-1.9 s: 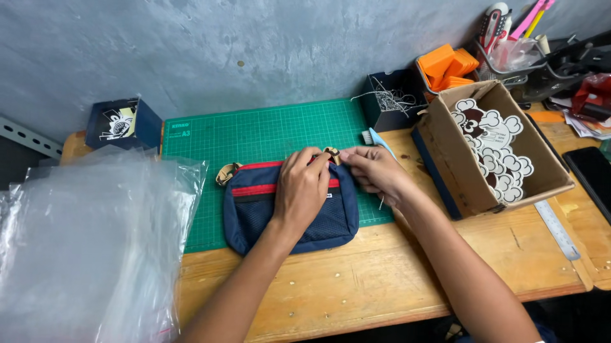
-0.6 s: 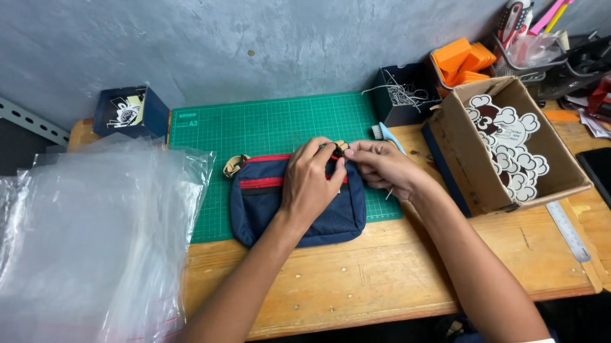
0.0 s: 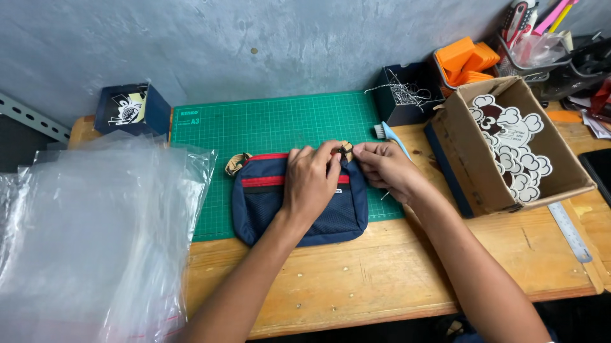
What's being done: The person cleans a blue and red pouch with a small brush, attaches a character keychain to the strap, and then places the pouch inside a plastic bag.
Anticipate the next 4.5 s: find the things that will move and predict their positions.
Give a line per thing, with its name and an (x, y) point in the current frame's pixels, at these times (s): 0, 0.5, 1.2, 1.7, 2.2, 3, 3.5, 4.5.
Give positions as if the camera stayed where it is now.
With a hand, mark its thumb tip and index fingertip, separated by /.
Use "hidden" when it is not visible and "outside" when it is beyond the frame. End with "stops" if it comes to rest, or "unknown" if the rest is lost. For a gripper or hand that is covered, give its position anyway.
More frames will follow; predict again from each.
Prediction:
thin white tag string: (385, 195) (385, 195) (348, 153) (349, 167) (346, 160) (347, 164) (352, 166) (353, 169)
left hand: (339, 159)/(339, 153) (340, 156)/(342, 151) (344, 155)/(337, 157) (353, 191)/(354, 178) (341, 181)/(342, 169) (340, 179)/(339, 178) (355, 185)/(353, 179) (359, 182)/(359, 176)
right hand: (354, 154)/(353, 159) (354, 153)/(349, 157) (352, 151)/(347, 148) (362, 158)/(362, 158) (366, 165)/(354, 159) (334, 166)/(335, 175) (349, 167)/(349, 173) (497, 116)/(501, 111)

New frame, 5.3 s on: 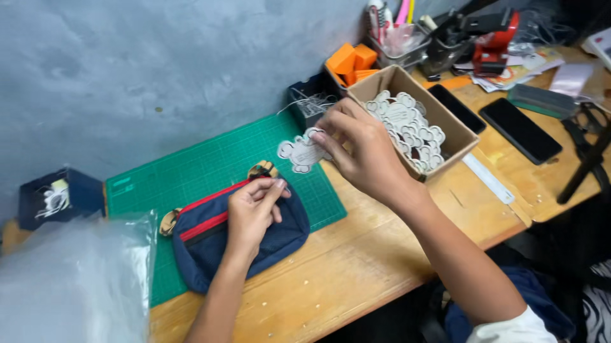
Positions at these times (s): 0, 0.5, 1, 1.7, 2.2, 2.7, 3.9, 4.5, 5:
brown and white skull character tag: (305, 152) (293, 190) (299, 182) stops
left hand: (288, 177)/(290, 178) (278, 177)/(282, 178) (272, 174)/(278, 176) (271, 175)/(275, 174) (276, 179)/(281, 178) (279, 184)/(282, 182) (282, 182)/(286, 185) (282, 183)/(286, 187) (283, 188)/(286, 189)
right hand: (324, 139)/(324, 139) (296, 178)/(285, 175) (294, 190)/(292, 155) (292, 191)/(294, 183) (294, 192)/(295, 186) (286, 192)/(288, 185) (287, 193)/(290, 185) (287, 195)/(290, 186) (290, 191)/(291, 181)

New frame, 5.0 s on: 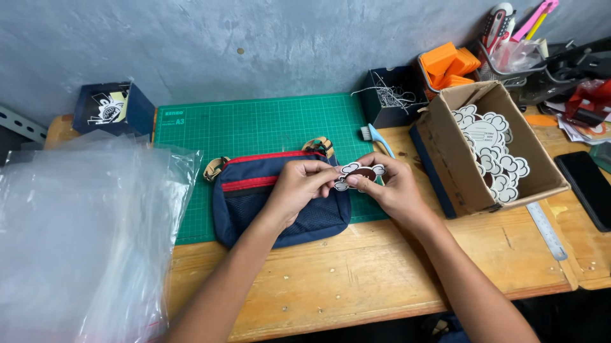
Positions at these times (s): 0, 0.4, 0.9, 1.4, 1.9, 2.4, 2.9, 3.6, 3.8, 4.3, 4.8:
brown and white skull character tag: (360, 175) (360, 173) (356, 178) (349, 188) stops
thin white tag string: (338, 171) (339, 171) (332, 167) (328, 171) (328, 175) (328, 181) (326, 173) stops
left hand: (338, 172)/(340, 174) (343, 183)/(339, 173) (322, 164)/(325, 164) (324, 170)/(326, 170) (318, 166)/(318, 169) (319, 182)/(321, 182) (317, 175)/(320, 153) (313, 173)/(320, 155) (312, 171)/(318, 156) (314, 168)/(321, 151) (315, 163)/(320, 150)
right hand: (346, 178)/(351, 168) (347, 171)/(349, 167) (344, 171)/(345, 149) (349, 172)/(348, 157) (370, 166)/(364, 159) (368, 156)/(362, 153) (360, 152)/(359, 151) (344, 148)/(348, 145) (329, 145)/(329, 142) (326, 155)/(325, 153) (327, 151)/(328, 158)

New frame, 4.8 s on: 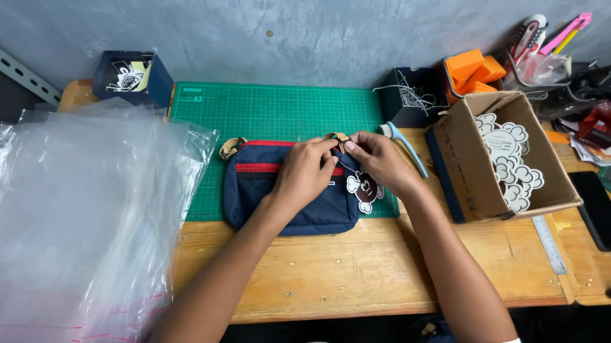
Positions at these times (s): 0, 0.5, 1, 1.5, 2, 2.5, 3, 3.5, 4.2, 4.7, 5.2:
brown and white skull character tag: (366, 189) (366, 189) (358, 178) (341, 181) (342, 182) (343, 180) (342, 181) (342, 180) (344, 180) (341, 174) (338, 172)
thin white tag string: (345, 165) (345, 165) (347, 157) (340, 153) (344, 148) (346, 146) (341, 146) stops
left hand: (335, 155)/(341, 142) (333, 151)/(336, 150) (334, 150)/(337, 145) (334, 152)/(335, 145) (340, 147)/(336, 149) (345, 145)/(338, 132) (342, 144)/(334, 133) (340, 146)/(331, 124) (340, 155)/(339, 126) (333, 145)/(340, 134) (343, 152)/(342, 142)
right hand: (346, 145)/(346, 152) (343, 144)/(340, 151) (353, 137)/(348, 137) (346, 163)/(350, 146) (344, 149)/(341, 146) (344, 146)/(342, 144) (340, 149)/(339, 146) (342, 149)/(342, 145) (344, 148)/(343, 146) (344, 140)/(343, 140) (342, 141)/(341, 140)

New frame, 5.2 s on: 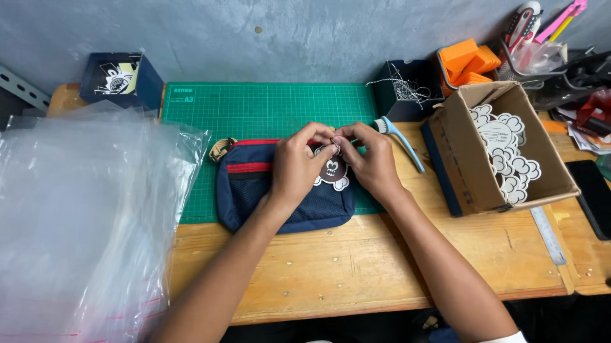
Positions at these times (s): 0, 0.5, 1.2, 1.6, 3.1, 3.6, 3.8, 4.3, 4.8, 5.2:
left hand: (337, 149)/(335, 138) (334, 140)/(343, 130) (335, 143)/(337, 126) (333, 140)/(336, 139) (326, 144)/(330, 146) (326, 150)/(333, 147) (328, 148)/(334, 143) stops

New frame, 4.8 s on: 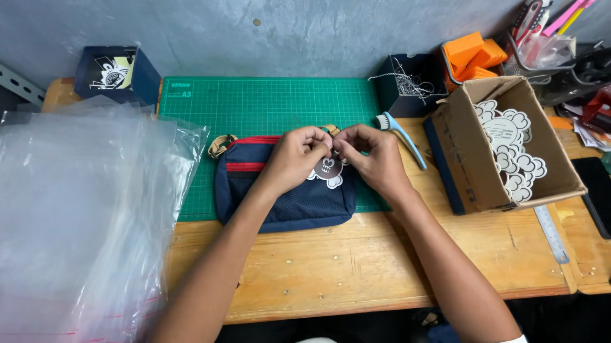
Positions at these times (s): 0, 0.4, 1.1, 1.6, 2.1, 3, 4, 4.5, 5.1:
thin white tag string: (333, 143) (333, 140) (333, 141) (333, 139) (334, 140) (334, 140) (334, 139) (333, 136) (322, 135)
left hand: (331, 145)/(335, 144) (328, 140)/(335, 139) (330, 143)/(333, 140) (330, 144)/(332, 141) (328, 144)/(332, 141) (330, 149)/(330, 146) (327, 139)/(331, 141) (334, 148)/(337, 141) (309, 131)/(313, 125)
right hand: (335, 144)/(333, 140) (337, 139)/(334, 139) (335, 140)/(334, 139) (333, 143)/(330, 139) (336, 142)/(332, 140) (337, 141)/(334, 142) (334, 145)/(333, 140) (337, 139)/(335, 137) (333, 154)/(347, 143)

